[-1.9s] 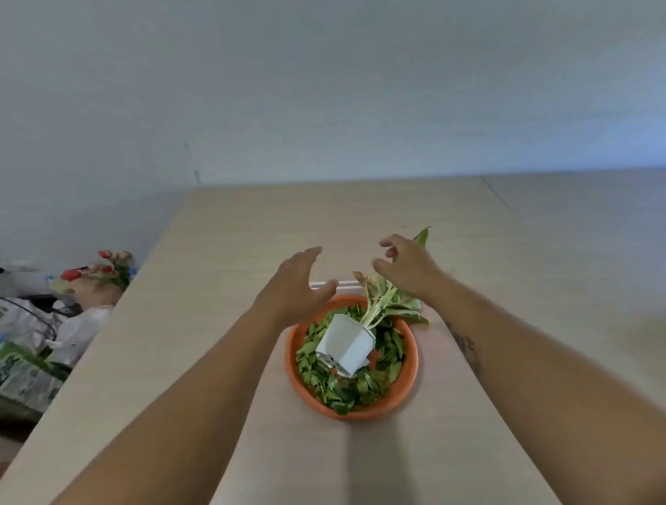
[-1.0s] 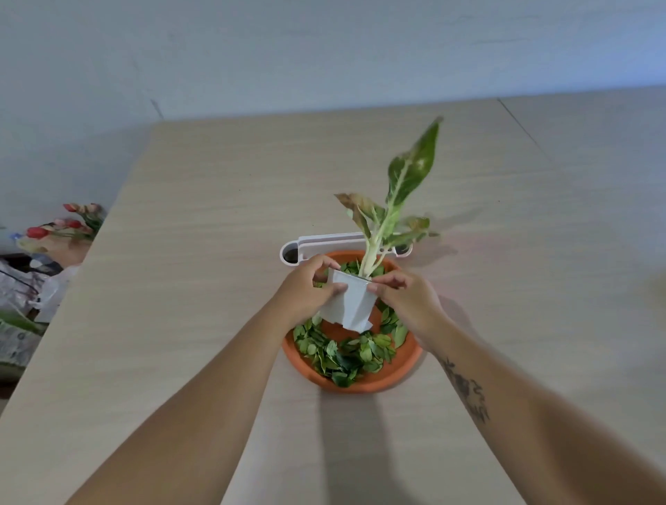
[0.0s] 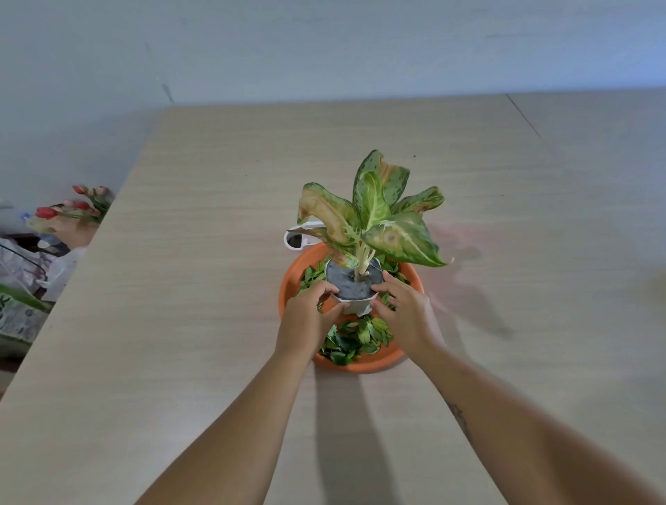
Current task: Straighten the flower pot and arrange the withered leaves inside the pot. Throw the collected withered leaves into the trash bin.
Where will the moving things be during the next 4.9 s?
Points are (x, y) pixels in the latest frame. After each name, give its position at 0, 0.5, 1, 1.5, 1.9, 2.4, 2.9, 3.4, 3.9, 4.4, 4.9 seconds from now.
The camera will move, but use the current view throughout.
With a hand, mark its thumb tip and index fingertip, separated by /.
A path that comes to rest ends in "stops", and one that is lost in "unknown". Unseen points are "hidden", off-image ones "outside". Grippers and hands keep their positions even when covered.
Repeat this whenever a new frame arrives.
handful of green leaves: hidden hidden hidden hidden (335, 325) (332, 309) (326, 305) (351, 305) (486, 403) outside outside
handful of green leaves: hidden hidden hidden hidden (375, 325) (382, 305) (383, 297) (412, 305) (555, 429) outside outside
left hand: (348, 302)/(339, 290) (355, 348)/(327, 295) (348, 347)/(341, 305) (341, 339)/(340, 310) (334, 331)/(342, 319) (339, 314)/(325, 304) (335, 319)/(333, 315) (356, 317)/(360, 312) (488, 401)/(494, 394) outside outside
right hand: (372, 302)/(372, 287) (363, 341)/(378, 291) (369, 346)/(368, 312) (371, 342)/(365, 312) (379, 328)/(369, 322) (389, 310)/(384, 301) (383, 307)/(380, 299) (409, 314)/(401, 306) (553, 433)/(552, 422) outside outside

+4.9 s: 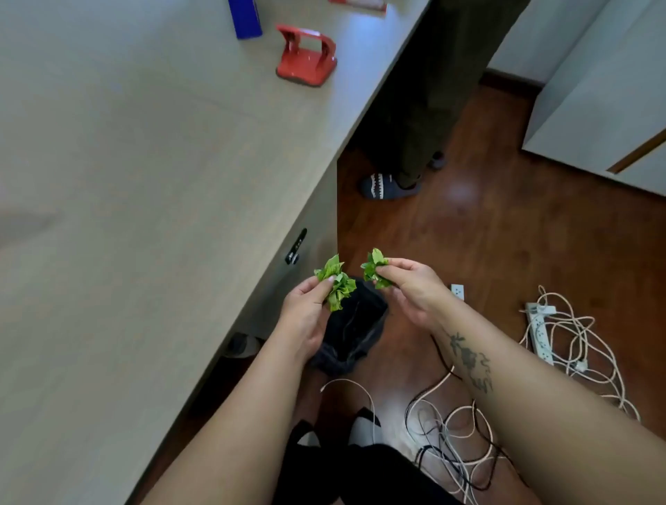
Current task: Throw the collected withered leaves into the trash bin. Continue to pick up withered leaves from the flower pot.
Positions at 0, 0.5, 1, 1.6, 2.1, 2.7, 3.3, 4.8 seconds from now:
handful of green leaves: (336, 282) (335, 313) (337, 322) hidden hidden hidden hidden hidden
handful of green leaves: (376, 268) (359, 306) (350, 322) hidden hidden hidden hidden hidden
left hand: (336, 280)/(338, 277) (334, 311)/(333, 310) (333, 320)/(331, 314) (321, 273)/(324, 274) (83, 318)/(85, 320) outside outside outside
right hand: (375, 271)/(374, 264) (360, 308)/(358, 305) (364, 313)/(361, 306) (368, 255)/(363, 254) (176, 267)/(162, 271) outside outside outside

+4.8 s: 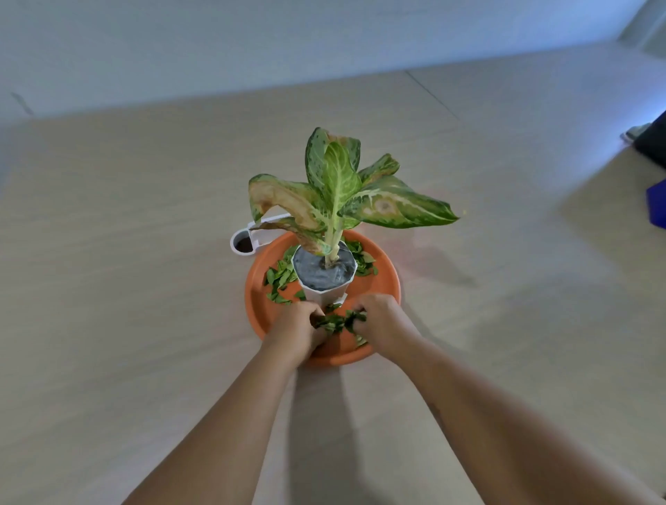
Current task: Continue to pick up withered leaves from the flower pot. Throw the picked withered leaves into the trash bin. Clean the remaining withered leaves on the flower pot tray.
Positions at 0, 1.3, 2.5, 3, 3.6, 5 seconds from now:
small bunch of green leaves: (328, 323) (517, 376) outside outside hidden hidden
small bunch of green leaves: (356, 319) (598, 380) outside outside hidden hidden
left hand: (324, 333)/(323, 326) (523, 377)/(518, 371) outside outside outside (373, 367)/(369, 371)
right hand: (362, 319)/(355, 315) (591, 382)/(587, 376) outside outside outside (445, 374)/(443, 363)

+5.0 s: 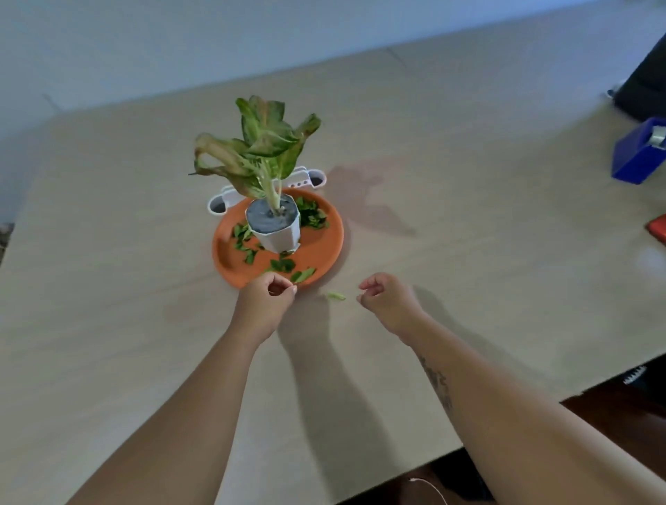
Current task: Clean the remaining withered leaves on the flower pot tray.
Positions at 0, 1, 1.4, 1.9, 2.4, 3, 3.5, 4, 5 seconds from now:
pinch of green leaves: (281, 264) (281, 264) (269, 273) (269, 272) (266, 276) (265, 278) (275, 271) (288, 270) (270, 264)
pinch of green leaf scraps: (302, 276) (302, 276) (297, 278) (304, 274) (302, 276) (302, 272) (304, 273) (316, 257) (310, 268)
left hand: (295, 287)/(292, 290) (266, 276)/(271, 261) (267, 281)/(271, 272) (269, 275)/(269, 270) (261, 278)/(265, 274) (261, 284)/(266, 275) (267, 275)/(271, 270) (284, 274)/(287, 268) (269, 268)/(269, 267)
right hand: (360, 296)/(361, 289) (295, 276)/(284, 250) (294, 277)/(287, 262) (296, 275)/(293, 267) (297, 272)/(294, 274) (295, 276)/(292, 263) (294, 268)/(290, 269) (304, 249)/(305, 247) (302, 259)/(302, 257)

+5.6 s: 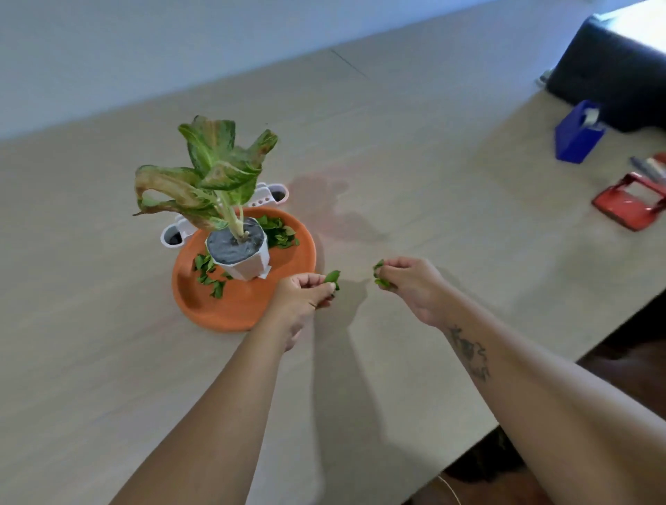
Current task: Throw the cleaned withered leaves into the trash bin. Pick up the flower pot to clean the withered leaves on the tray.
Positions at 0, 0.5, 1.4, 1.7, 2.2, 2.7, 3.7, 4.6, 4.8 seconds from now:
leafy plant in white pot: (239, 247) (239, 247) (239, 247) (239, 247) (239, 247) (239, 247) (245, 246) (282, 252) (288, 251)
pinch of green leaves: (332, 279) (558, 352) (539, 433) hidden hidden hidden hidden hidden hidden
pinch of green leaf scraps: (382, 276) (625, 365) (565, 448) hidden hidden hidden hidden hidden hidden
left hand: (334, 289)/(333, 286) (558, 363)/(551, 358) (541, 439)/(536, 434) (530, 429)/(523, 429) (617, 417)/(608, 417) (502, 343)/(481, 302) (231, 326)/(198, 274) (248, 312)/(201, 283) (245, 308)/(191, 278)
right hand: (375, 272)/(375, 271) (617, 360)/(624, 359) (565, 438)/(561, 437) (559, 437)/(557, 440) (653, 408)/(645, 412) (582, 312)/(575, 285) (230, 275)/(230, 234) (263, 260)/(263, 229) (272, 260)/(270, 227)

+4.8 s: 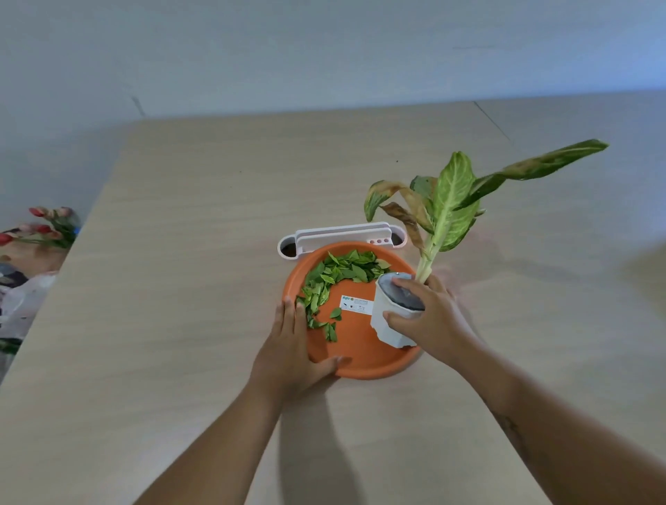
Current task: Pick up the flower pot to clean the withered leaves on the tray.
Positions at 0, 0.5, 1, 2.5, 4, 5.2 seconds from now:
leafy plant in white pot: (400, 305) (411, 293) (408, 284) (414, 283) (404, 286) (371, 294)
pile of loose green leaves: (333, 276) (333, 276) (341, 289) (331, 311) (339, 343) (370, 364)
left hand: (346, 354)/(295, 299) (362, 344)/(326, 287) (349, 329)/(344, 296) (365, 288)/(369, 273) (378, 354)/(349, 319) (374, 384)/(348, 334)
right hand: (387, 314)/(393, 278) (397, 305)/(398, 269) (393, 296)/(391, 261) (403, 306)/(406, 269) (394, 298)/(401, 268) (387, 356)/(386, 323)

